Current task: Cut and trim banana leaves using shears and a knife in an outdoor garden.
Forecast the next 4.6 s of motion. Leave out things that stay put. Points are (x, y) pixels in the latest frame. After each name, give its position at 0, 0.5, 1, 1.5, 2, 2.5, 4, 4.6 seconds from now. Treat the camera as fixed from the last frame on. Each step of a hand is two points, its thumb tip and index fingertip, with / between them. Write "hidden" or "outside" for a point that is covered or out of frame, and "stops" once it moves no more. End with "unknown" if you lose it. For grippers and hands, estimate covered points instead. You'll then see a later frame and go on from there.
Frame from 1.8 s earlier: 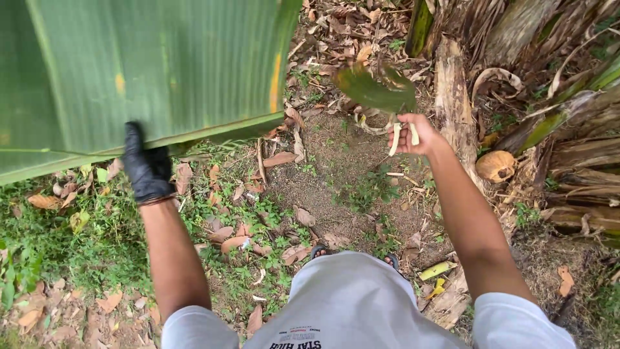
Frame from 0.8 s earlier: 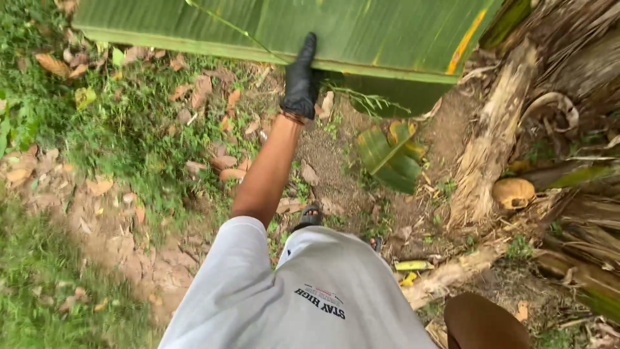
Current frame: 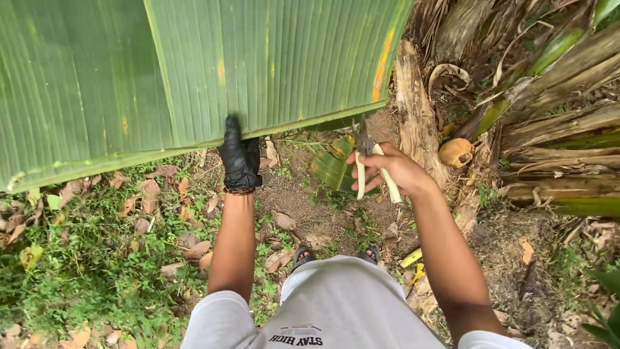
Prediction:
large banana leaf: (194, 78) (213, 82) (219, 85) (220, 90) (208, 84) (203, 77) (167, 76) (141, 82)
white-handled pruning shears: (370, 163) (363, 138) (350, 146) (352, 152) (349, 142) (344, 138) (361, 120) (379, 123)
thin green plant stem: (165, 150) (131, 102) (151, 103) (165, 157) (182, 137) (182, 119) (160, 137) (79, 186)
left hand: (231, 123)/(230, 114) (240, 102)/(226, 92) (251, 101)/(249, 95) (266, 112)/(262, 111) (278, 107)/(265, 98) (272, 100)/(257, 88) (234, 112)/(226, 109) (213, 130)/(194, 124)
right hand: (361, 158)/(350, 161) (383, 151)/(377, 115) (375, 157)/(378, 137) (379, 158)/(373, 147) (360, 132)/(361, 126) (362, 129)/(374, 130) (365, 136)/(385, 132) (368, 129)/(373, 127)

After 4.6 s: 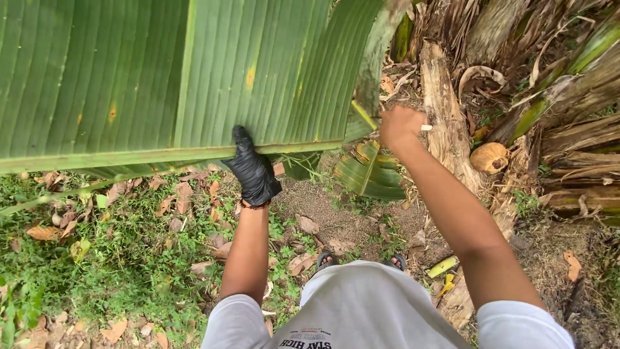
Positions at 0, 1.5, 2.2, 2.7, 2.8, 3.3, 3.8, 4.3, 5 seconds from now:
large banana leaf: (179, 87) (215, 94) (228, 117) (212, 106) (210, 98) (213, 81) (179, 64) (279, 57) (298, 81)
white-handled pruning shears: (402, 124) (345, 165) (344, 161) (361, 163) (362, 165) (347, 168) (383, 161) (370, 142) (419, 147)
thin green plant stem: (126, 178) (227, 136) (240, 117) (233, 128) (226, 113) (224, 114) (171, 108) (265, 113) (241, 143)
banana leaf strip: (366, 109) (331, 166) stops
banana leaf strip: hidden hidden hidden (349, 96) (348, 102) (374, 85) (360, 121) (359, 138) (357, 162)
left hand: (241, 130)/(224, 125) (293, 115)/(292, 113) (309, 126)/(302, 117) (293, 124)/(287, 118) (295, 124)/(289, 115) (302, 126)/(292, 117) (282, 124)/(278, 120) (320, 128)/(305, 110) (284, 124)/(291, 127)
right hand: (391, 130)/(396, 128) (340, 153)/(334, 171) (337, 147)/(338, 171) (355, 149)/(346, 159) (353, 155)/(345, 160) (355, 149)/(327, 168) (394, 146)/(380, 151) (365, 138)/(354, 132) (406, 146)/(408, 137)

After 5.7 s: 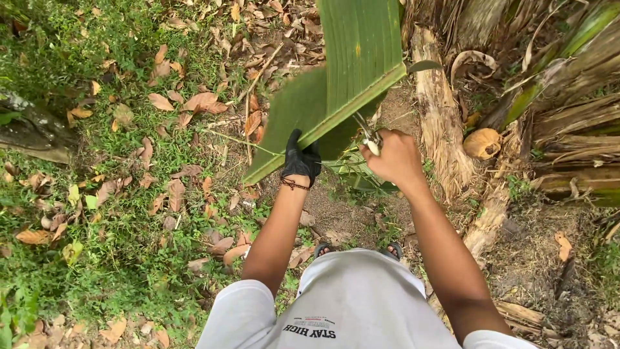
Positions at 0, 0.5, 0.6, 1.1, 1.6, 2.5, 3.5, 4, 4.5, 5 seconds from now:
large banana leaf: (334, 92) (338, 93) (329, 91) (298, 89) (296, 86) (286, 84) (265, 84) (265, 83) (260, 84) (289, 98)
white-handled pruning shears: (369, 138) (382, 134) (383, 132) (380, 143) (373, 151) (377, 144) (372, 159) (367, 160) (364, 156) (355, 173)
thin green plant stem: (257, 146) (250, 143) (247, 140) (223, 144) (218, 138) (226, 132) (200, 126) (210, 144) (199, 126) (198, 135)
left hand: (296, 130)/(299, 134) (297, 130)/(299, 132) (294, 129)/(296, 131) (285, 130)/(286, 130) (275, 128)/(275, 127) (285, 126)/(279, 128) (268, 122)/(256, 119) (278, 126)/(264, 117) (259, 124)/(251, 119) (252, 129)/(253, 137)
right hand: (364, 149)/(376, 148) (376, 140)/(385, 132) (377, 139)/(383, 136) (366, 143)/(368, 150) (359, 150)/(366, 153) (360, 146)/(371, 153) (363, 162)/(358, 165) (358, 155)/(353, 166) (354, 159)/(360, 168) (345, 175)/(346, 175)

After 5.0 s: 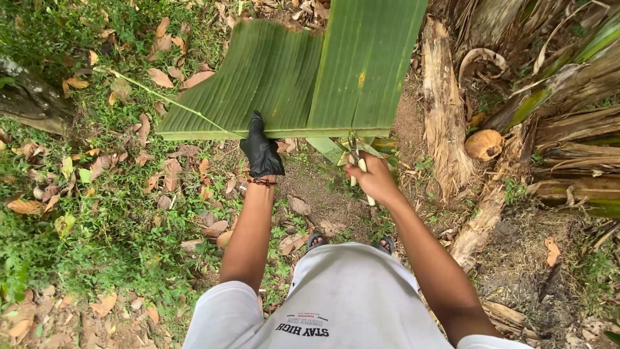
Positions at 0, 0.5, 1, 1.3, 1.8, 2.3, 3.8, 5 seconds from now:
large banana leaf: (295, 82) (273, 92) (251, 113) (152, 163) (141, 195) (71, 274) (284, 85) (297, 142)
white-handled pruning shears: (357, 165) (363, 167) (404, 135) (406, 122) (377, 108) (383, 103) (366, 148) (499, 119)
thin green plant stem: (199, 114) (203, 123) (179, 152) (101, 212) (83, 256) (53, 330) (315, 116) (466, 51)
banana leaf strip: hidden (375, 79) (394, 82) (378, 74) (368, 81) (400, 65) (416, 136) (416, 136)
left hand: (255, 112)/(255, 120) (270, 125)/(270, 121) (226, 137)/(225, 132) (155, 184)/(160, 185) (140, 222)/(145, 220) (108, 256)/(111, 250) (273, 145)/(270, 135) (269, 158)/(255, 145)
right hand: (348, 167)/(348, 167) (355, 155)/(351, 169) (403, 121)/(392, 132) (401, 107)/(394, 118) (366, 95)/(368, 106) (371, 99)/(381, 91) (346, 161)/(345, 136) (548, 121)/(534, 88)

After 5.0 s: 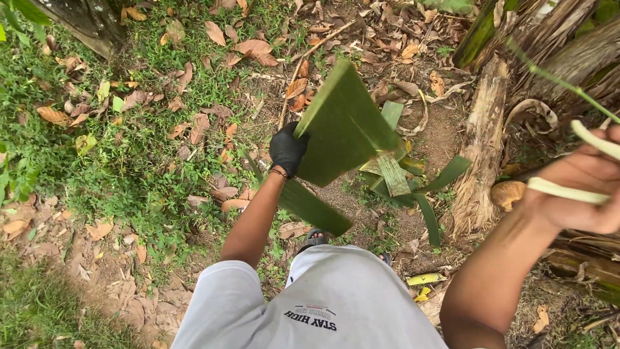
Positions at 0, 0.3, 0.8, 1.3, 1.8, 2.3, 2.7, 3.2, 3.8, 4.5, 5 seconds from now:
large banana leaf: (344, 131) (353, 103) (439, 125) (431, 107) (396, 55) (353, 55) (348, 55) (354, 54) (355, 65) (344, 65) (380, 84)
white-handled pruning shears: (581, 165) (375, 152) (365, 199) (370, 200) (445, 202) (432, 167) (438, 150) (433, 143) (428, 140) (426, 142) (420, 151)
thin green plant stem: (572, 87) (382, 89) (362, 112) (349, 98) (323, 102) (349, 116) (355, 116) (358, 124) (353, 126) (324, 140) (345, 119)
left hand: (312, 137)/(303, 121) (343, 129)/(332, 119) (345, 120)/(361, 124) (358, 118)/(362, 119) (322, 89)/(343, 84) (324, 99)/(344, 94) (334, 108)/(358, 110) (342, 108)/(358, 104) (348, 110)/(353, 114) (347, 117)/(353, 119) (342, 109)/(351, 113)
right hand: outside (371, 156)/(373, 139) (383, 202)/(362, 189) (385, 197)/(371, 187) (427, 198)/(430, 185) (420, 168)/(436, 152) (429, 151)/(447, 137) (425, 146)/(431, 144) (420, 139)/(424, 147) (417, 138)/(421, 154) (407, 151)/(412, 148)

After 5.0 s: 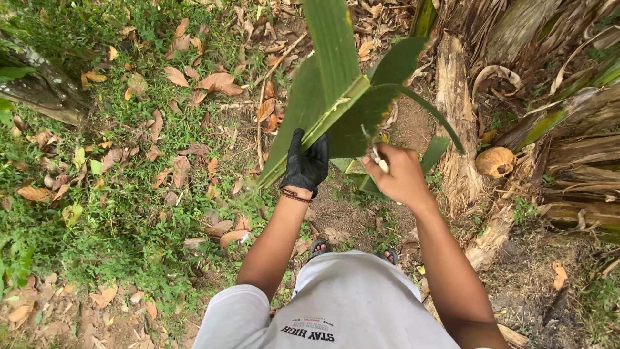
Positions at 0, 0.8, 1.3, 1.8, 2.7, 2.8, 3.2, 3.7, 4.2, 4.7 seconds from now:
large banana leaf: (329, 97) (292, 86) (293, 82) (305, 84) (273, 82) (273, 80) (283, 87) (321, 111) (314, 104) (313, 105)
white-handled pruning shears: (377, 155) (396, 166) (390, 165) (405, 174) (400, 175) (400, 177) (389, 181) (383, 175) (384, 170) (376, 173)
thin green plant stem: (305, 138) (282, 163) (282, 155) (287, 151) (340, 153) (340, 156) (284, 157) (318, 136) (322, 147) (321, 142)
left hand: (300, 128)/(310, 130) (320, 138)/(315, 132) (318, 130)/(311, 125) (313, 131)/(305, 125) (320, 147)/(309, 131) (319, 150)/(308, 134) (311, 140)/(302, 130) (305, 131)/(308, 133) (315, 138)/(318, 138) (309, 135)/(311, 136)
right hand: (364, 158)/(370, 153) (386, 153)/(381, 162) (381, 154)/(376, 167) (389, 190)/(386, 160) (389, 176)/(387, 180) (387, 176)/(387, 180) (374, 179)/(379, 187) (371, 178)/(372, 170) (371, 171)/(375, 175) (364, 173)/(370, 171)

